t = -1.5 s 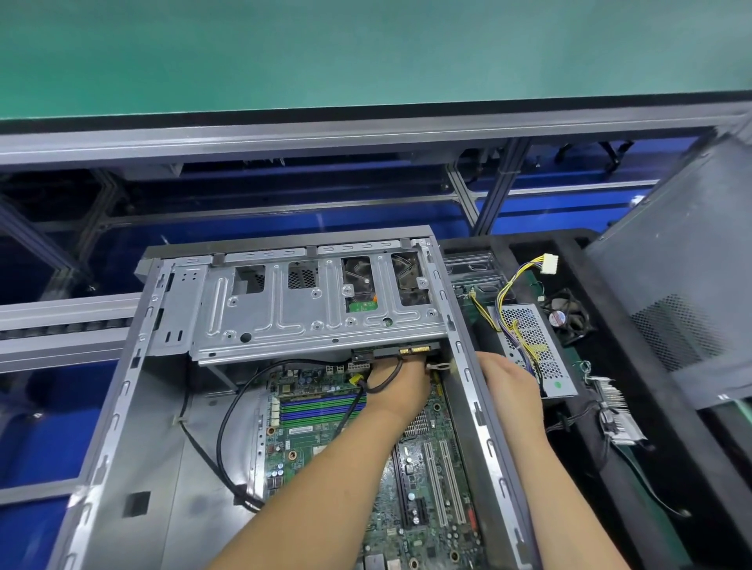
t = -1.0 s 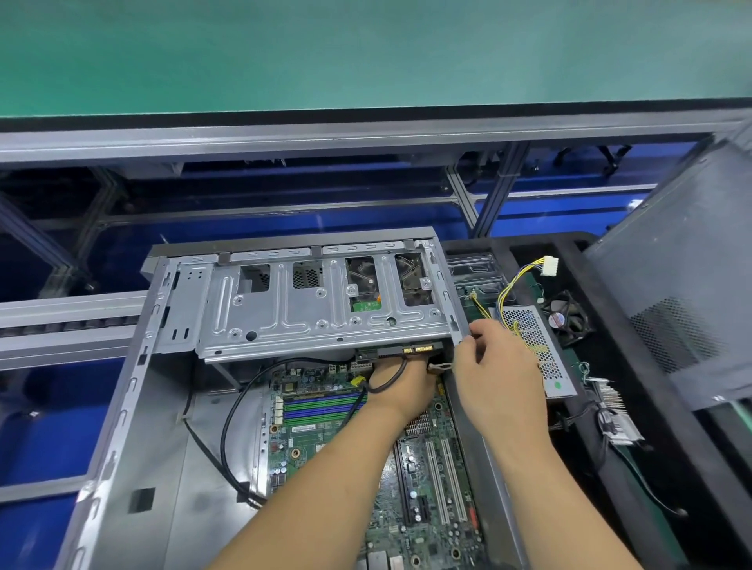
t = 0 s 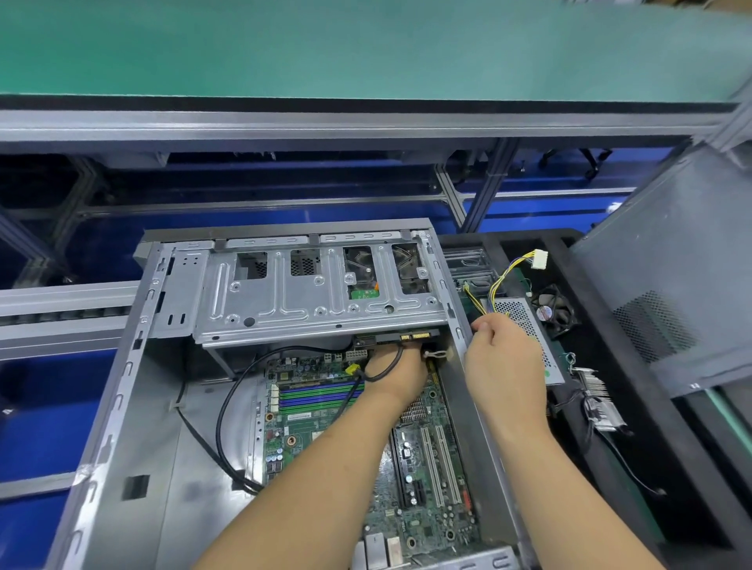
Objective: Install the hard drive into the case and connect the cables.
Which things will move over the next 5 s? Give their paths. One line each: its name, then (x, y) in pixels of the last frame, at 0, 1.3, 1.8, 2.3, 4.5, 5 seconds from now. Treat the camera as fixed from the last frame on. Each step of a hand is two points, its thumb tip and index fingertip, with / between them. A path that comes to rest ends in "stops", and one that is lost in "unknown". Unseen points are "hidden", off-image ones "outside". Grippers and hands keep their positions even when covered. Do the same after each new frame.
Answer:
left hand: (415, 354)/(422, 340) (416, 352)/(417, 356) (417, 346)/(425, 356) (424, 355)/(434, 353) unknown
right hand: (487, 332)/(469, 329) (487, 333)/(468, 333) (485, 330)/(471, 338) stops

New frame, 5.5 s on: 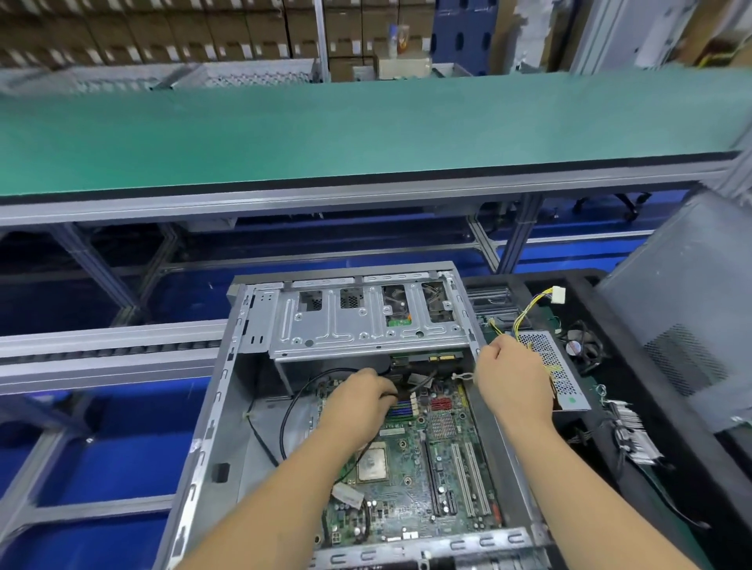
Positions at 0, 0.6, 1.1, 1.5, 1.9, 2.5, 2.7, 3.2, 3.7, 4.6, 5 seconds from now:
black cable with yellow connector: (402, 397) (455, 394) (448, 393) (442, 404) (412, 402) (437, 379) (446, 378) (454, 377) (456, 375) (462, 377) (460, 382)
left hand: (395, 394)/(398, 392) (446, 415)/(447, 414) (444, 411)/(447, 406) (459, 437)/(461, 425) (436, 421)/(436, 409) (437, 393)/(454, 386) (445, 387)/(448, 395) (447, 385)/(452, 395) (455, 388)/(455, 394) stops

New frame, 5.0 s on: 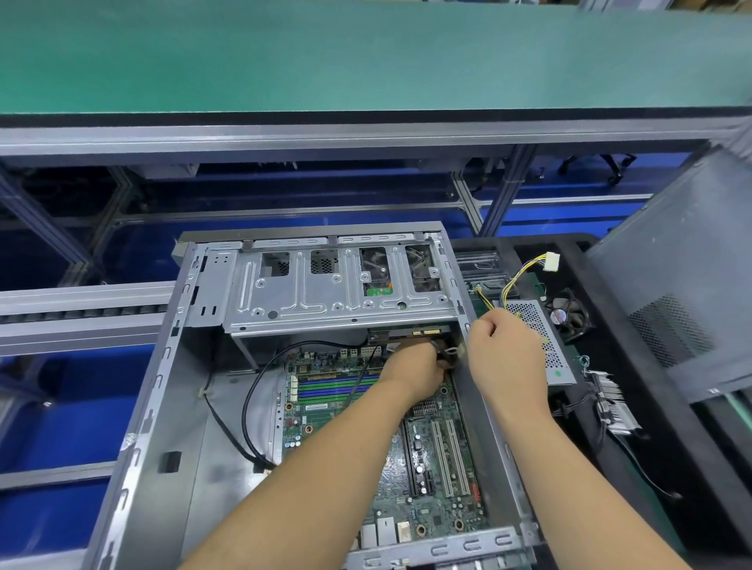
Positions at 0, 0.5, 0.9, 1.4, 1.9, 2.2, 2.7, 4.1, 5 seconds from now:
black case cable with wide white tag: (263, 464) (263, 464) (263, 464) (263, 464) (263, 464) (308, 474) (312, 472) (302, 454) (302, 469)
left hand: (437, 363)/(438, 368) (434, 368)/(439, 372) (444, 366)/(441, 367) (445, 356)/(442, 362) (439, 378)/(435, 360) (318, 408)/(301, 420) (313, 427)/(316, 434) (331, 418)/(325, 420) (310, 402)/(300, 420)
right hand: (490, 326)/(480, 340) (490, 326)/(479, 341) (490, 326)/(478, 341) (490, 324)/(479, 340) (490, 323)/(481, 337) (465, 335)/(474, 326) (331, 458)/(337, 451) (328, 438)/(321, 428) (327, 460)/(328, 451)

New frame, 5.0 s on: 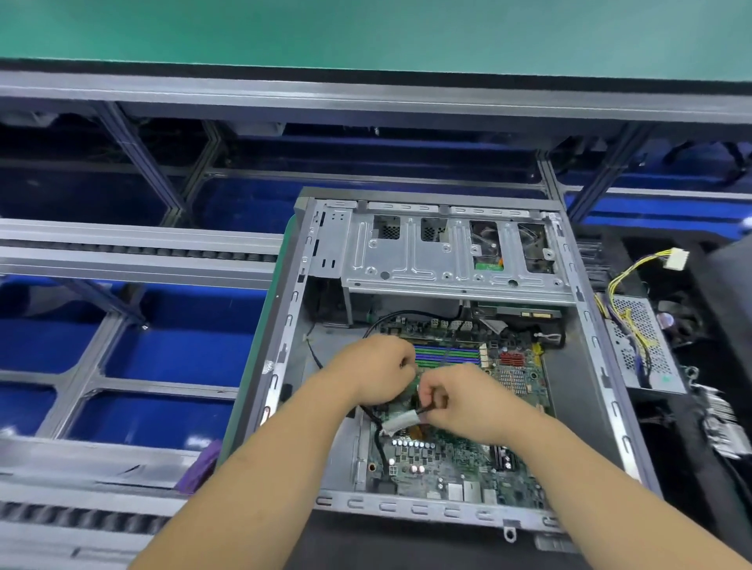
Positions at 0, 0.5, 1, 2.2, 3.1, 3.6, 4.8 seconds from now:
black case cable with wide white tag: (396, 422) (381, 426) (383, 429) (383, 439) (388, 445) (380, 453) (390, 435)
left hand: (406, 363)/(398, 378) (410, 371)/(399, 379) (408, 368)/(398, 378) (408, 367)/(398, 378) (409, 369)/(401, 382) (408, 370)/(400, 383) (391, 344)/(373, 354)
right hand: (419, 418)/(424, 411) (411, 459)/(419, 461) (415, 467)/(412, 466) (409, 480)/(410, 474) (404, 489)/(422, 476) (407, 472)/(418, 468) (481, 368)/(505, 379)

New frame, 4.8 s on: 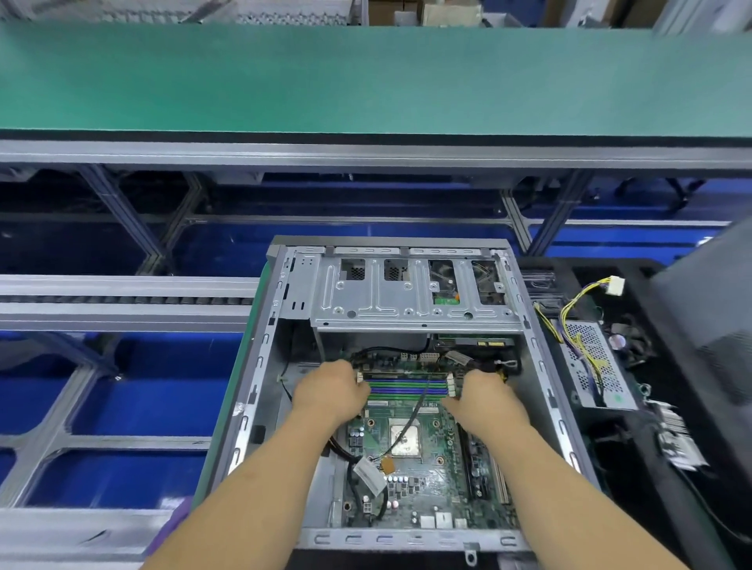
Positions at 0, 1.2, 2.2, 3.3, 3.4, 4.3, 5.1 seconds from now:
long black SATA cable: hidden hidden hidden hidden hidden (634, 519) (646, 463)
left hand: (362, 380)/(345, 391) (398, 385)/(390, 397) (372, 388)/(339, 405) (323, 357)/(317, 381) (324, 364)/(316, 390) (638, 349)/(624, 353) (619, 383)/(618, 368)
right hand: (449, 397)/(470, 407) (421, 353)/(416, 358) (423, 402)/(435, 412) (415, 367)/(419, 337) (406, 377)/(408, 346) (649, 401)/(662, 391) (664, 386)/(663, 386)

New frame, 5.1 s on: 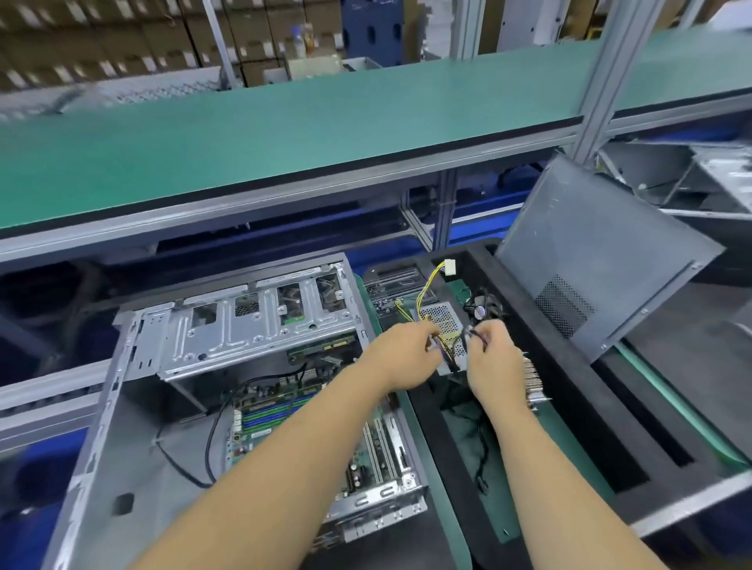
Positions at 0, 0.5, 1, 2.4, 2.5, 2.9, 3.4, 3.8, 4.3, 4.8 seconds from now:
long black SATA cable: (468, 405) (222, 338) (128, 320) (171, 202) (210, 234) (242, 271) (235, 281) stops
short black SATA cable with white label: (465, 337) (227, 310) (312, 289) (249, 166) (284, 195) (311, 285) (253, 315) (255, 391) (273, 415) (286, 395)
left hand: (435, 346)/(440, 335) (176, 293)/(232, 293) (124, 234)/(120, 267) (129, 214)/(142, 241) (166, 249)/(181, 279) (165, 297)/(183, 298) (239, 292)/(264, 309) (269, 369)/(267, 378) (282, 396)/(276, 406) (289, 430)/(275, 428)
right hand: (476, 338)/(474, 338) (231, 348)/(228, 315) (306, 303)/(298, 326) (216, 181)/(240, 224) (239, 217)/(264, 240) (253, 321)/(280, 310) (235, 359)/(236, 351) (230, 427)/(242, 443) (280, 377)/(274, 399) (307, 380)/(295, 380)

